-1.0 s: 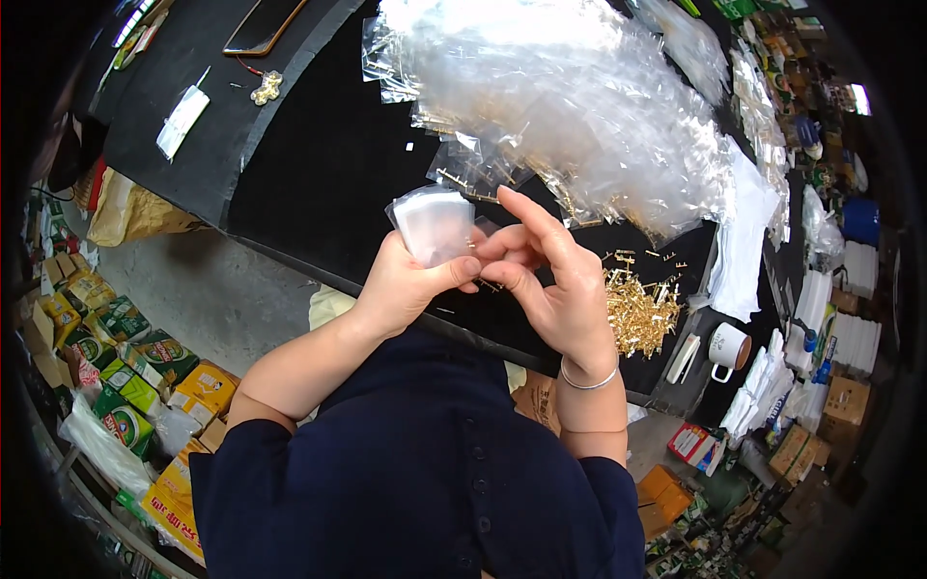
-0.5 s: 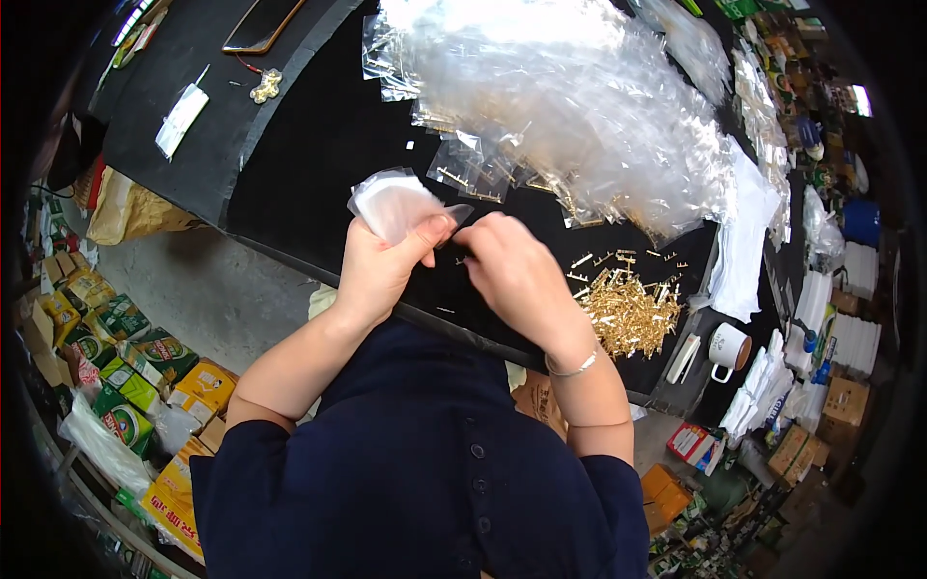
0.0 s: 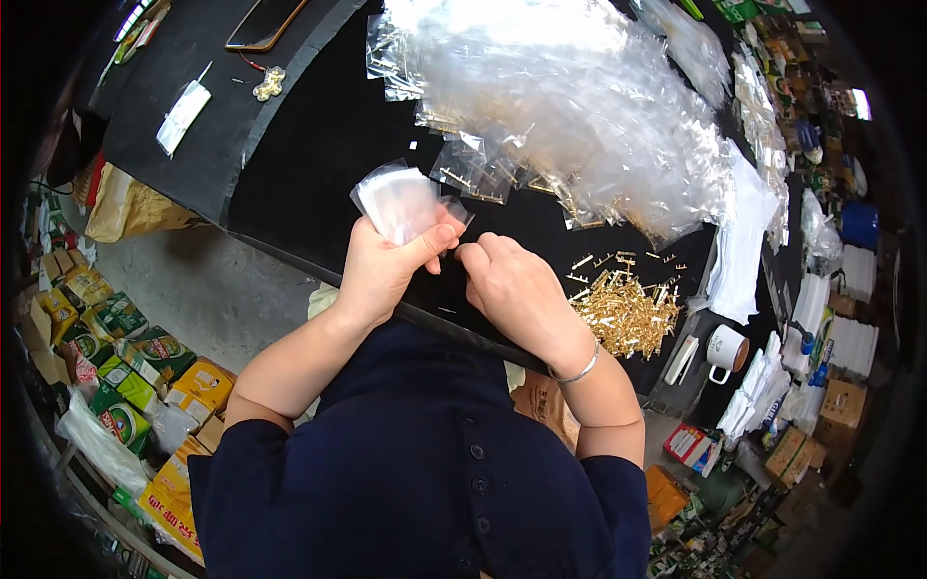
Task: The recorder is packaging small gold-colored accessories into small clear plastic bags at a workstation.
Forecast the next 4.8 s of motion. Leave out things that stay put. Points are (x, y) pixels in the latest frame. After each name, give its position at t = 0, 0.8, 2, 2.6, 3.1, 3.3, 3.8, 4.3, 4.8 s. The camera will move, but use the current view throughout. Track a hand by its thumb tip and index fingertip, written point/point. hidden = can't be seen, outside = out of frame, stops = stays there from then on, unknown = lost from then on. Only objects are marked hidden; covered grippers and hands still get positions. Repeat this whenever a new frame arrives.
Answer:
stack of small clear plastic bags: (398, 204) (440, 230) (444, 233) (412, 222) (397, 219) (399, 220) (410, 223) (417, 228) (414, 233)
small clear plastic bag: (446, 219) (474, 241) (475, 246) (479, 247) (495, 201) hidden hidden hidden hidden
small gold bar pin: (458, 252) (472, 249) (477, 249) (487, 228) (494, 214) hidden hidden hidden hidden
left hand: (454, 227)/(448, 223) (488, 256)/(486, 236) (486, 260)/(482, 240) (469, 243)/(465, 234) (461, 245)/(452, 239) (458, 242)/(449, 236) (467, 248)/(458, 239) (471, 253)/(463, 240) (471, 256)/(464, 243)
right hand: (481, 272)/(474, 258) (509, 253)/(509, 222) (509, 257)/(511, 234) (496, 278)/(489, 260) (509, 235)/(514, 218) (491, 220)/(486, 206) (512, 224)/(508, 212) (489, 255)/(494, 211) (491, 265)/(509, 208)

